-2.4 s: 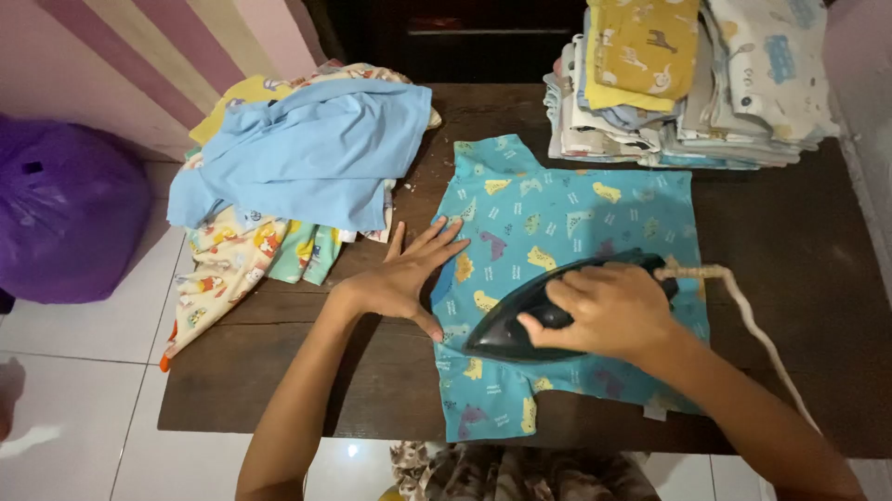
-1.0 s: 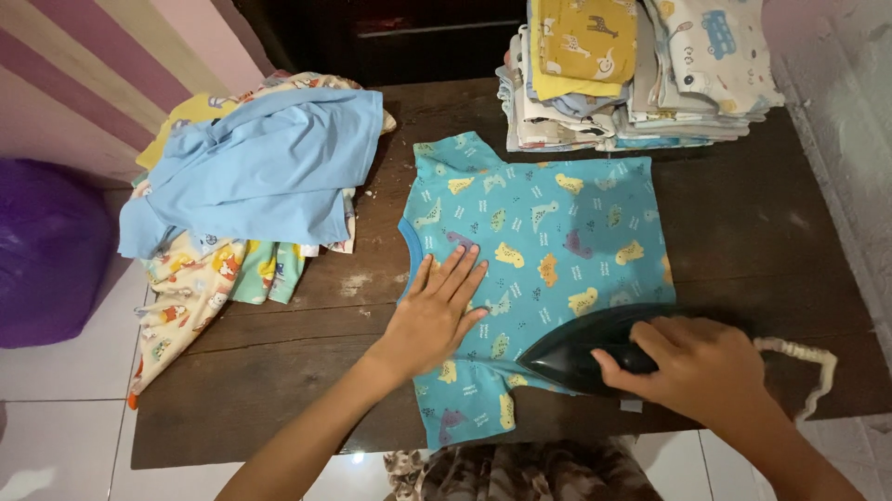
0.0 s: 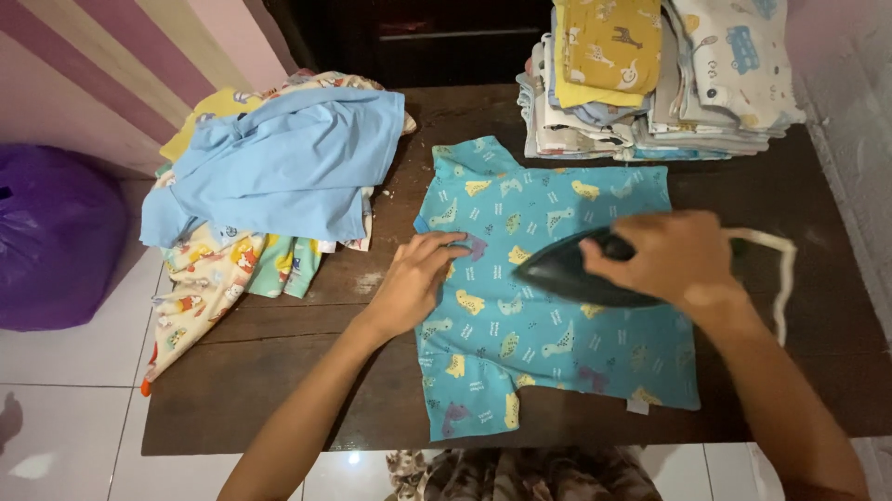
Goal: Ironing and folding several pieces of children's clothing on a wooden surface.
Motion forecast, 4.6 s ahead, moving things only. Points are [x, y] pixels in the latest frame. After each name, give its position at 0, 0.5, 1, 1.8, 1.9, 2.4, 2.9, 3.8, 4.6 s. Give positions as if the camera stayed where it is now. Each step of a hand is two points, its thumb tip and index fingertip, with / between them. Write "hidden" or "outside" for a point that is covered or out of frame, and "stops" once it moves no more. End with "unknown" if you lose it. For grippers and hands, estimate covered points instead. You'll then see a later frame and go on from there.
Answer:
black clothes iron: [613, 266] [550, 284] [523, 302] [595, 232] [587, 249] [551, 221] [535, 219] [526, 211] [671, 257]
teal dinosaur-print shirt: [555, 295] [548, 269] [547, 260] [552, 287] [552, 293] [546, 288] [545, 289] [543, 285] [551, 283]
left hand: [439, 274]/[468, 253] [444, 270]/[467, 250] [445, 270]/[468, 250] [445, 262]/[453, 237] [444, 265]/[452, 236] [442, 261]/[450, 235] stops
right hand: [584, 250]/[626, 247] [514, 293]/[523, 279] [479, 320]/[526, 296] [571, 222]/[602, 200] [559, 236]/[600, 209] [507, 196]/[558, 183] [493, 187]/[551, 188] [481, 167]/[538, 181] [658, 195]/[716, 199]

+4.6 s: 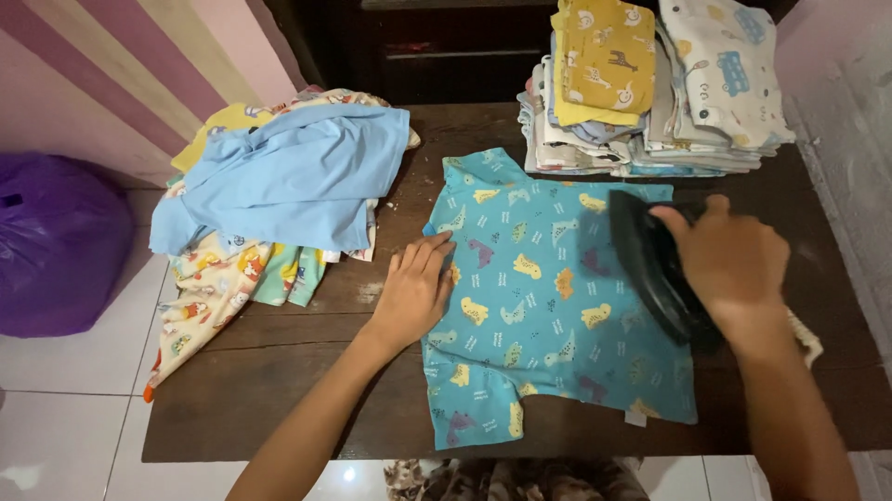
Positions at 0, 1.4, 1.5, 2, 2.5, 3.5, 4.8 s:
black clothes iron: [672, 271] [648, 217] [646, 223] [594, 247] [520, 223] [569, 264] [622, 323]
left hand: [448, 276]/[451, 248] [457, 255]/[444, 213] [458, 254]/[443, 214] [460, 255]/[443, 212] [459, 257]/[425, 209] [454, 258]/[449, 221] [453, 255]/[450, 220]
right hand: [660, 211]/[716, 215] [625, 177]/[675, 176] [618, 192]/[655, 178] [565, 226]/[600, 204] [473, 188]/[521, 182] [537, 271]/[568, 244] [596, 315]/[646, 281]

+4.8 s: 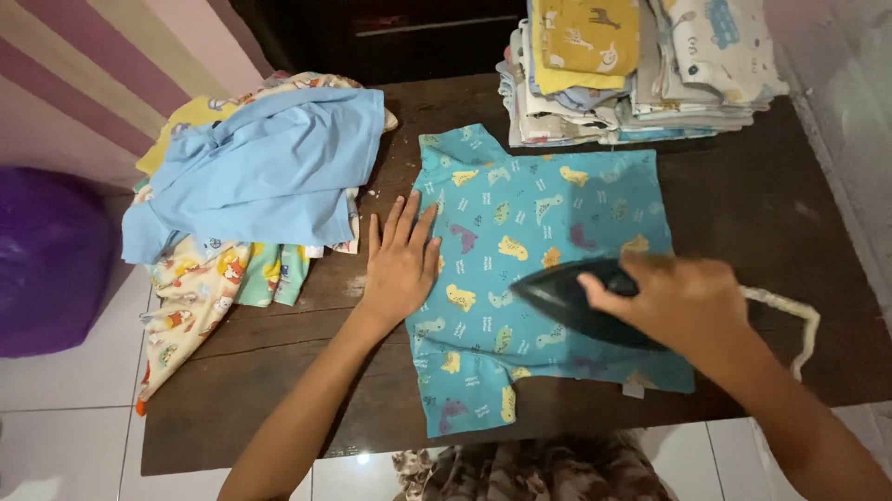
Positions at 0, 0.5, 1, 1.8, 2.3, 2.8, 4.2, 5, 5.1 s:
black clothes iron: [613, 299] [625, 340] [689, 332] [606, 325] [604, 299] [590, 254] [559, 207] [511, 210] [526, 212]
left hand: [437, 243]/[431, 206] [435, 242]/[431, 206] [525, 377]/[522, 293] [506, 408]/[499, 277] [499, 412]/[481, 275] [486, 367]/[444, 254] [421, 228]/[413, 196] [420, 230]/[410, 187] [421, 234]/[421, 195]
right hand: [586, 293]/[636, 254] [602, 330]/[663, 324] [675, 339]/[728, 329] [572, 350]/[628, 325] [591, 311]/[586, 303] [557, 226]/[605, 220] [518, 186]/[568, 175] [461, 173]/[518, 185] [477, 179]/[543, 194]

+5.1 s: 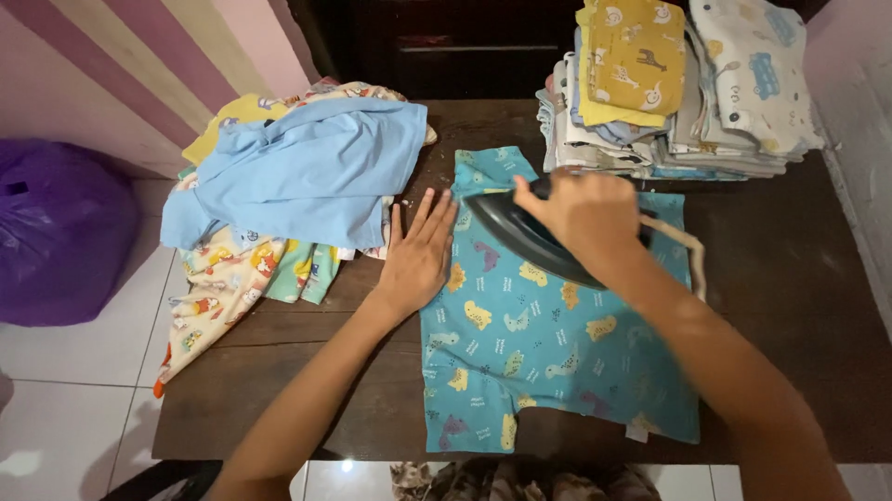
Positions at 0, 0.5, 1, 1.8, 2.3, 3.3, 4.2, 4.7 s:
black clothes iron: [555, 230] [653, 259] [726, 273] [787, 274] [800, 271] stops
teal dinosaur-print shirt: [557, 301] [557, 299] [558, 298] [559, 296] [556, 294] [557, 261] [553, 274] [548, 275]
left hand: [449, 242]/[452, 203] [448, 239]/[448, 204] [442, 239]/[441, 205] [403, 392]/[469, 391] [448, 421]/[454, 414] [441, 314]/[407, 256] [422, 316]/[415, 270] [463, 186]/[449, 177]
right hand: [511, 193]/[574, 214] [641, 206]/[692, 228] [732, 207]/[781, 242] [799, 220]/[843, 226] [646, 424]/[628, 392] [688, 310]/[702, 273] [684, 292]/[706, 269] [641, 200]/[625, 182]

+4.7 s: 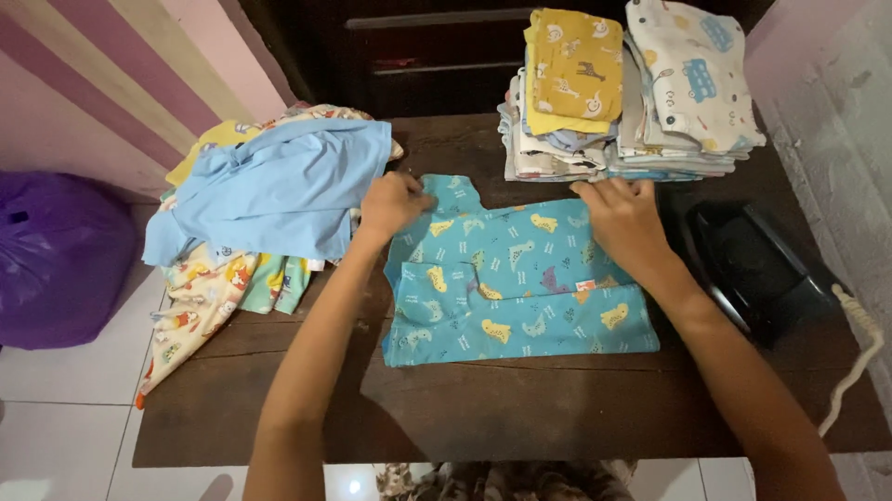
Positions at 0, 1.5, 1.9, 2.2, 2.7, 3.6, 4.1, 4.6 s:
teal dinosaur-print shirt: [519, 281] [520, 305] [522, 306] [525, 300] [469, 308] [462, 304] [467, 306] [503, 260]
left hand: [430, 199]/[418, 192] [468, 331]/[485, 296] [466, 346]/[481, 284] [443, 299]/[451, 255] [437, 307]/[440, 264] [441, 316]/[411, 231] [466, 326]/[439, 255] [442, 205]/[506, 226]
right hand: [597, 204]/[579, 187] [628, 269]/[659, 279] [611, 284]/[646, 284] [629, 264]/[641, 259] [446, 276]/[450, 252] [521, 271]/[540, 257] [519, 289]/[534, 284] [515, 322]/[529, 311]

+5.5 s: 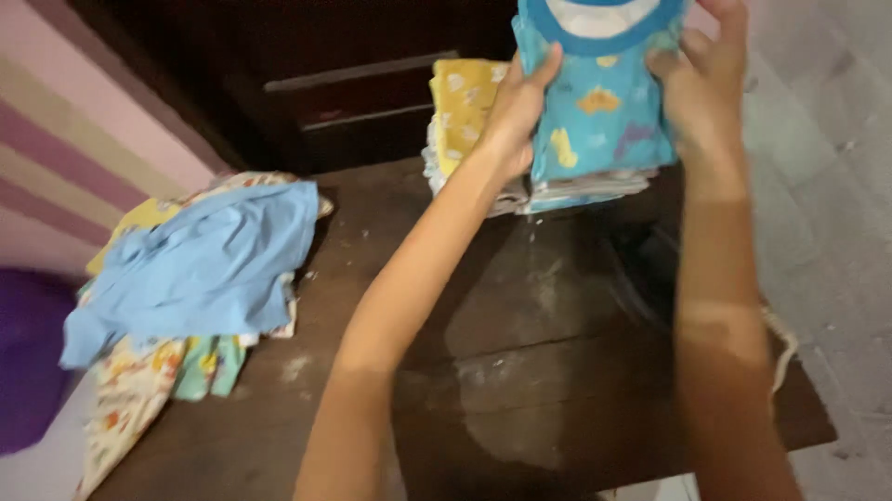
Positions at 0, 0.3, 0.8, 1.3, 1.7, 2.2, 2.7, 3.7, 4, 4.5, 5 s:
teal dinosaur-print shirt: [602, 86] [574, 102] [579, 102] [571, 96] [543, 116] stops
light blue T-shirt: [202, 271] [202, 271] [202, 271] [202, 271] [202, 271] [236, 245] [295, 230] [477, 342] [485, 336] [474, 327] [476, 320]
left hand: [558, 48]/[562, 38] [532, 64]/[550, 69] [538, 82]/[517, 82] [561, 157]/[512, 112] [349, 262]/[305, 257] [337, 271]/[284, 239] [193, 286]/[189, 272] [481, 417]/[486, 380] [376, 302]/[334, 323] [360, 258]/[355, 233] [352, 398]/[393, 384]
right hand: [654, 57]/outside [624, 78]/[635, 60] [527, 101]/[530, 73] [523, 113]/[532, 64] [402, 160]/[405, 158] [342, 203]/[335, 190] [374, 147]/[382, 134] [563, 227]/[554, 212] [512, 266]/[512, 238] [506, 284]/[521, 232] [510, 275]/[526, 224]

